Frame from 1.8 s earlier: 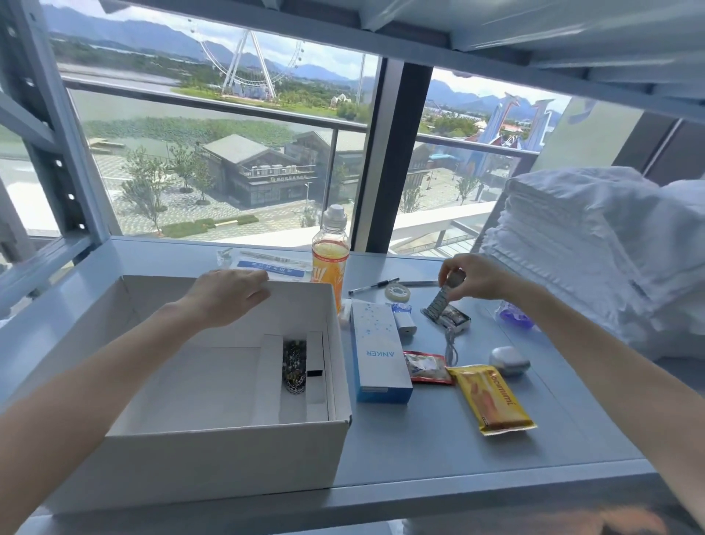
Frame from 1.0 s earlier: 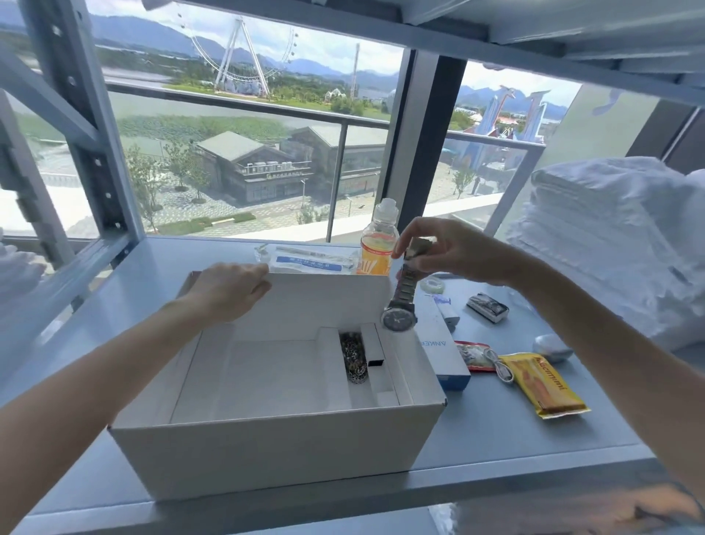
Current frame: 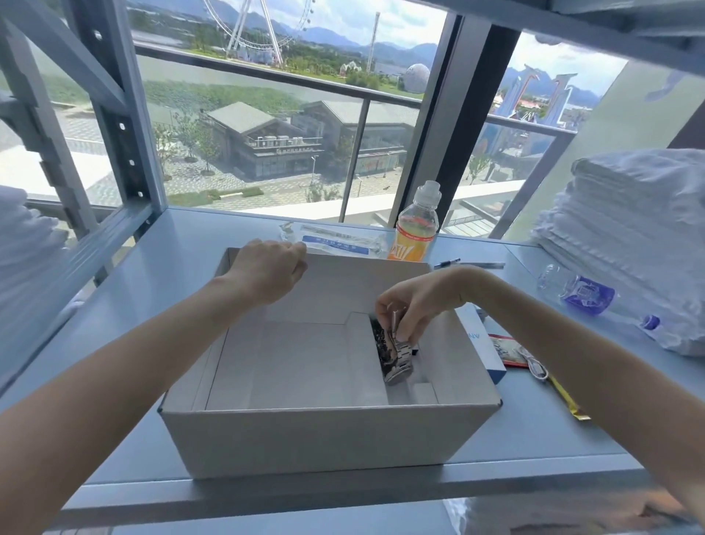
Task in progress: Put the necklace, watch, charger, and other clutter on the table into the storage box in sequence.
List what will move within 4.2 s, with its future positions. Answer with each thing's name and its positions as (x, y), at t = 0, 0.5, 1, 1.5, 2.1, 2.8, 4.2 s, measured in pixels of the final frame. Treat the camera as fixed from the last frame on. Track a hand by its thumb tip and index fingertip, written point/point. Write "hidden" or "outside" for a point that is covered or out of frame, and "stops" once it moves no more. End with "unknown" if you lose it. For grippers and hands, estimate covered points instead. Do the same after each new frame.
silver metal wristwatch: (400, 359) (403, 375) (397, 380) (401, 383) (392, 377) stops
coiled white cable: (533, 364) hidden hidden hidden hidden hidden (544, 343)
right hand: (401, 336)/(391, 328) (399, 350)/(385, 348) (395, 355)/(388, 347) (401, 355)/(390, 352) (389, 325)/(383, 329) (405, 311)/(395, 311) (526, 330)/(534, 326)

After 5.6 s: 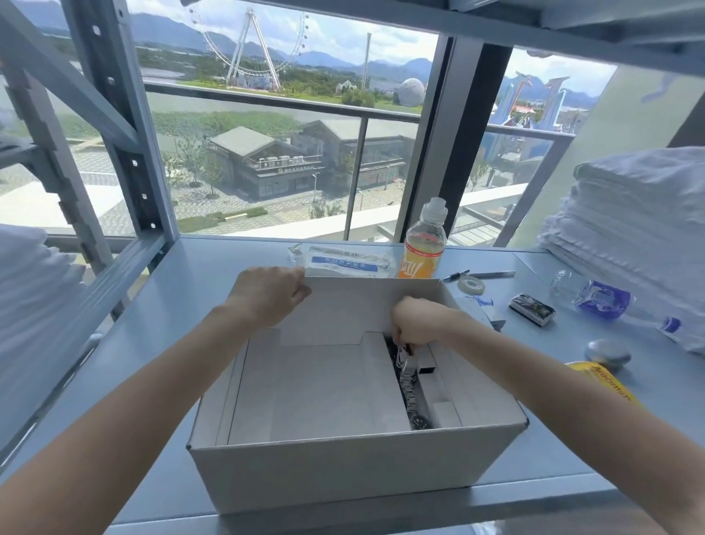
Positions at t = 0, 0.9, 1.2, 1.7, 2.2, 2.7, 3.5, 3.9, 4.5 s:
blue and white Anker box: (479, 312) (479, 312) (479, 312) (510, 310) (376, 333) (251, 361) (239, 374) (242, 392) (242, 392)
left hand: (311, 281)/(294, 282) (302, 288)/(287, 287) (298, 291)/(288, 290) (277, 292)/(279, 265) (251, 283)/(256, 271) (246, 299)/(255, 270) (272, 317)/(271, 277) (296, 300)/(285, 273) (357, 296)/(349, 280)
right hand: (409, 337)/(405, 340) (536, 328)/(521, 330) (471, 338)/(475, 327) (479, 293)/(484, 280) (349, 295)/(353, 319) (245, 367)/(257, 338) (366, 387)/(346, 370) (512, 336)/(499, 331) (539, 374)/(523, 346)

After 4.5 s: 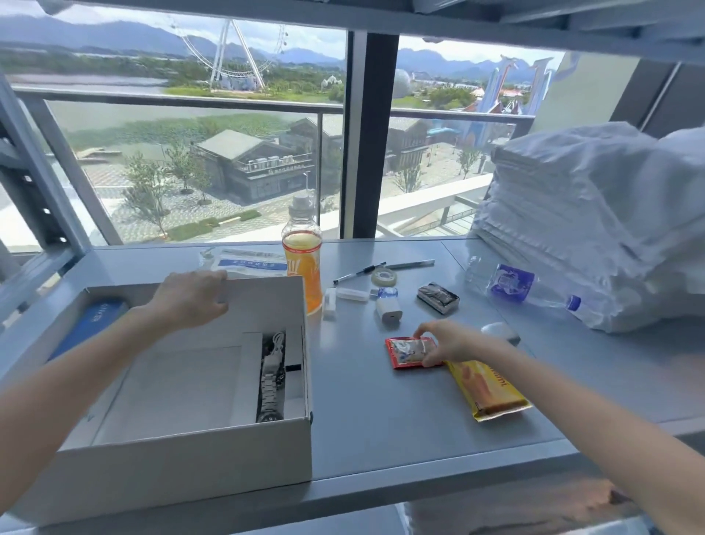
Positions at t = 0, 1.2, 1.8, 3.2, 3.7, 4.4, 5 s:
red snack packet: (411, 352) (256, 319) (289, 341) (268, 360) (272, 352) stops
yellow biscuit packet: (488, 387) (488, 387) (488, 387) (488, 387) (488, 387) (488, 387) (450, 367)
left hand: (223, 298)/(218, 283) (168, 293)/(160, 290) (169, 294)/(168, 288) (170, 296)/(162, 289) (167, 295)/(162, 289) (236, 288)/(224, 287) (248, 291)/(253, 276)
right hand: (422, 363)/(415, 335) (268, 300)/(251, 301) (298, 311)/(293, 325) (276, 349)/(269, 352) (283, 321)/(277, 326) (452, 350)/(453, 342) (462, 382)/(470, 345)

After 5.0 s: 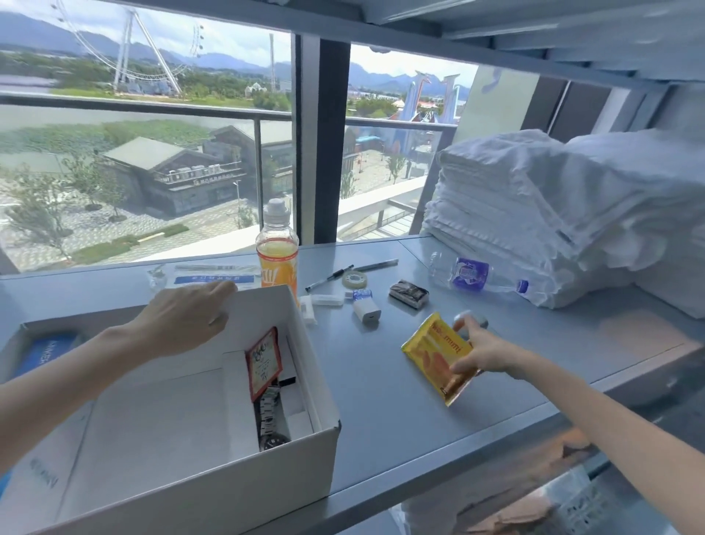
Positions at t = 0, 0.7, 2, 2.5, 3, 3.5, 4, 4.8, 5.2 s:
yellow biscuit packet: (439, 356) (279, 365) (270, 351) (277, 338) stops
white charger plug: (367, 311) hidden hidden (365, 311) (359, 314) (266, 363) (268, 414) stops
left hand: (227, 306)/(231, 290) (211, 314)/(228, 284) (195, 312)/(193, 300) (203, 304)/(186, 304) stops
right hand: (451, 369)/(451, 333) (275, 329)/(284, 336) (260, 358)/(268, 309) (366, 312)/(360, 299) (356, 315)/(353, 310) (254, 382)/(229, 348) (262, 427)/(250, 394) (266, 385)/(244, 375) (326, 309)/(326, 310)

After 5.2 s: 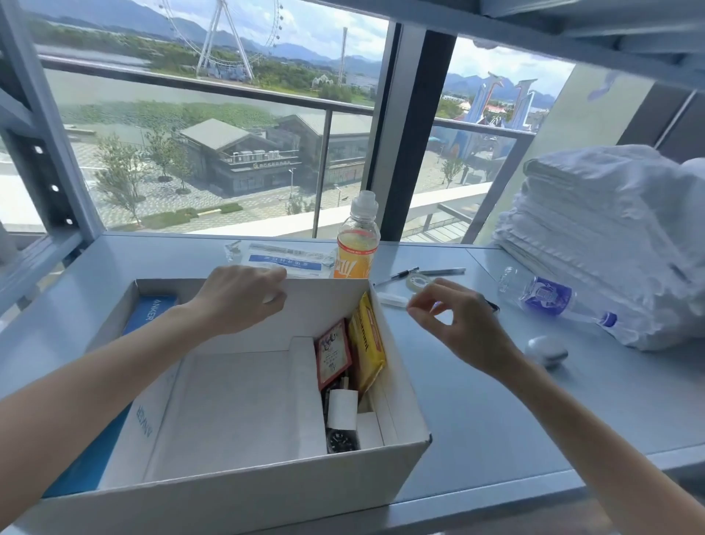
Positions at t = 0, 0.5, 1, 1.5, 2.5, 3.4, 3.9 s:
small black box: (490, 304) (473, 307) (452, 323) (380, 392) (377, 433) (383, 422) (383, 422)
right hand: (411, 312)/(412, 313) (466, 301)/(473, 292) (447, 333)/(461, 320) (362, 370)/(365, 373) (368, 416)/(396, 414) (392, 299)/(391, 293) (384, 308)/(369, 301)

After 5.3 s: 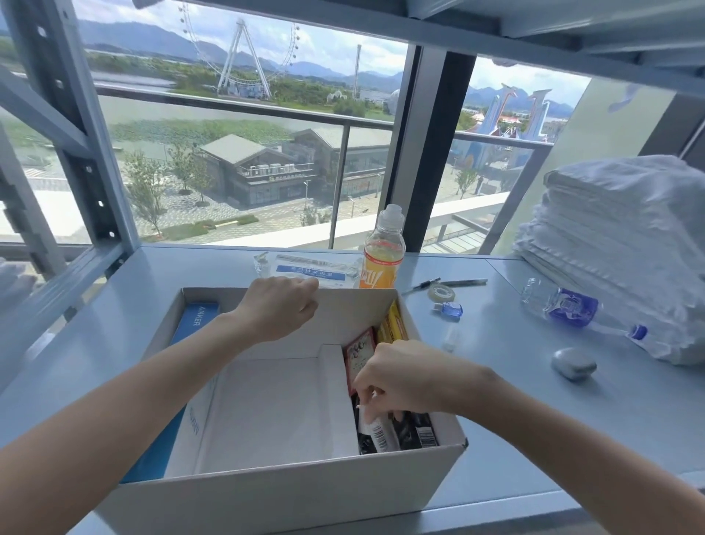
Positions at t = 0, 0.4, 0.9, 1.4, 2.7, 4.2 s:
small translucent white bottle: (451, 339) (451, 339) (451, 339) (449, 329) (390, 443) (390, 443)
left hand: (315, 293)/(302, 295) (314, 293)/(301, 294) (315, 292)/(301, 294) (315, 293)/(303, 293) (314, 293)/(301, 292) (285, 309)/(269, 312)
right hand: (359, 411)/(364, 400) (362, 407)/(375, 402) (442, 316)/(442, 324) (448, 334)/(440, 323) (397, 363)/(394, 367) (433, 310)/(438, 302)

